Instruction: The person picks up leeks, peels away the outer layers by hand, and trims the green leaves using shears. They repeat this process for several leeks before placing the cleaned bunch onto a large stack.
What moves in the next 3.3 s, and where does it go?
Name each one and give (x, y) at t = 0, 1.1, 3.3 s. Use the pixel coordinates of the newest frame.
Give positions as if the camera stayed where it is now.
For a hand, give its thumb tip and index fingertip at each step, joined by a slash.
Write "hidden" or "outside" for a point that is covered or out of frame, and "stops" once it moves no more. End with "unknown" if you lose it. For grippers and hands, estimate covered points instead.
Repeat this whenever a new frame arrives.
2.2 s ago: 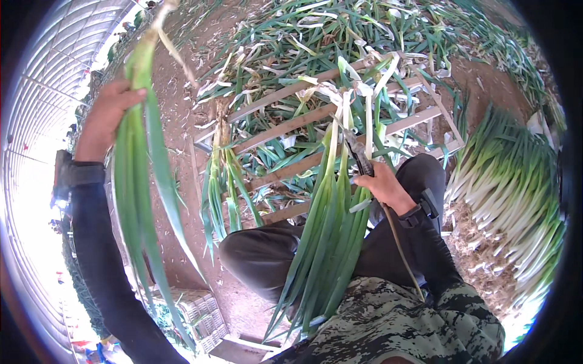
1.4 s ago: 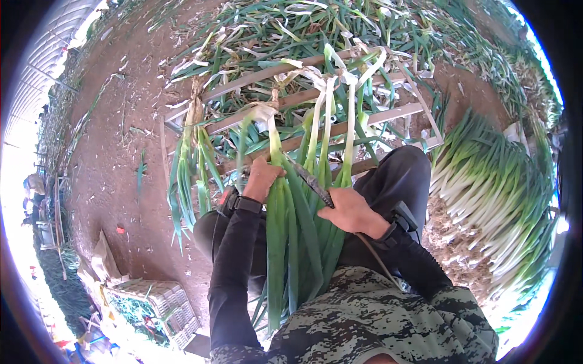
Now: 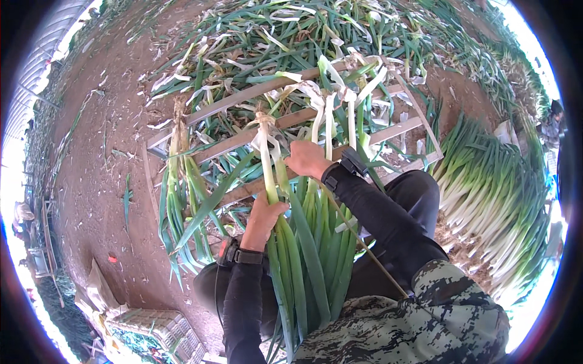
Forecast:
metal nozzle tool with hose: (288, 151) (346, 163) (342, 170)
thick leek with long leaves: (277, 207) (220, 202) hidden
slender leek with short leaves: (193, 175) hidden (204, 172)
left hand: (286, 205)/(283, 195) (220, 164)/(229, 149) (211, 181)/(205, 181)
right hand: (290, 159)/(297, 157) (351, 191)/(358, 186) (351, 188)/(353, 167)

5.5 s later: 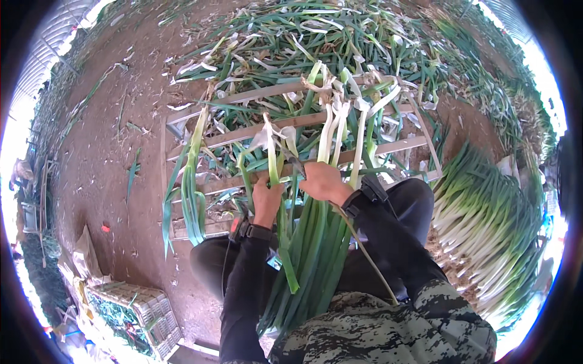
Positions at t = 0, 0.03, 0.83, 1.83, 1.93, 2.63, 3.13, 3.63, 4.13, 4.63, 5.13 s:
metal nozzle tool with hose: (298, 165) (297, 163) (293, 148) (383, 153) (382, 151) (359, 153) (355, 156) (338, 164) (336, 167) (343, 166) (314, 204)
slender leek with short leaves: (275, 187) (275, 185) (274, 189) (245, 117) (282, 113) (317, 176) hidden hidden hidden hidden hidden
leek with long bent leaves: (189, 173) (189, 173) (189, 173) (189, 173) (189, 173) (189, 173) (189, 173) (191, 163) (185, 165) (189, 162) (275, 206)
left hand: (281, 183)/(272, 177) (281, 183)/(272, 177) (280, 185)/(279, 185) (247, 89)/(256, 91) (284, 96)/(288, 101) (323, 174)/(317, 177) (231, 167)/(229, 162) (198, 167)/(189, 163) (189, 155)/(189, 155) (195, 138)/(202, 138) (279, 181)/(283, 178)
right hand: (305, 183)/(312, 180) (304, 181)/(311, 178) (302, 163)/(308, 161) (378, 173)/(384, 173) (378, 174)/(384, 173) (364, 175)/(369, 171) (361, 177)/(370, 172) (351, 189)/(350, 173) (348, 190)/(347, 173) (342, 195)/(349, 189) (323, 232)/(333, 225)

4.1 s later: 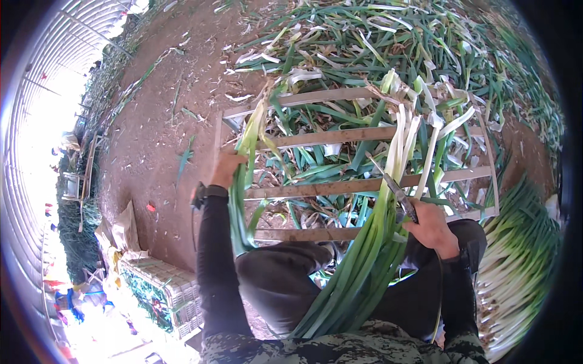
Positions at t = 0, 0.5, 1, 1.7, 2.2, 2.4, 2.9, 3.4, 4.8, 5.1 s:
metal nozzle tool with hose: (401, 196) (406, 196) (370, 227) (369, 184) (368, 162) (366, 165) (362, 156) (376, 170) hidden (444, 209)
leek with long bent leaves: (241, 168) (244, 191) (333, 238) (332, 226) (329, 221) (327, 221) (328, 220) (311, 229) hidden hidden
bunch of peeled leeks: (373, 241) (373, 241) (373, 241) (373, 241) (373, 241) (373, 241) (373, 241) (373, 241) (373, 230) (375, 222)
left hand: (247, 157)/(247, 156) (253, 157)/(261, 154) (340, 202)/(345, 198) (340, 207)/(344, 194) (332, 209)/(336, 208) (331, 207)/(334, 208) (332, 203)/(337, 205) (320, 194)/(332, 196) (387, 173)/(387, 174) (388, 173)/(390, 176)
right hand: (408, 223)/(411, 204) (402, 233)/(410, 225) (373, 263)/(385, 257) (377, 207)/(382, 204) (375, 179)/(378, 178) (376, 184)/(381, 182) (372, 172)/(374, 173) (385, 198)/(395, 193) (434, 208)/(438, 204) (409, 201)/(413, 203)

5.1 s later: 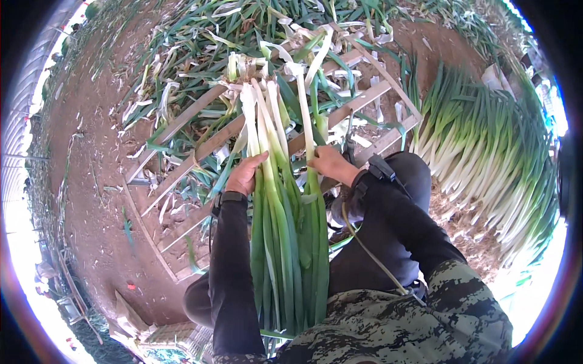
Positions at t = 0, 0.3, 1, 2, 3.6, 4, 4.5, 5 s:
bunch of peeled leeks: (285, 200) (290, 195) (232, 214) (281, 292) (284, 316) (313, 301) (317, 306) (294, 310)
handful of peeled leek skins and leaves: hidden hidden hidden (263, 184) (334, 233) hidden hidden hidden
left hand: (265, 153)/(272, 154) (270, 157)/(279, 156) (210, 192)/(230, 173) (283, 318)/(298, 293) (280, 354)/(276, 331) (308, 345)/(308, 327) (310, 343)/(314, 331) (289, 336)/(293, 318)
right hand: (308, 163)/(316, 161) (307, 162)/(310, 157) (255, 217)/(250, 197) (279, 248)/(269, 237) (307, 216)/(287, 213) (269, 163)/(235, 149) (285, 227)/(274, 224) (330, 175)/(316, 156)

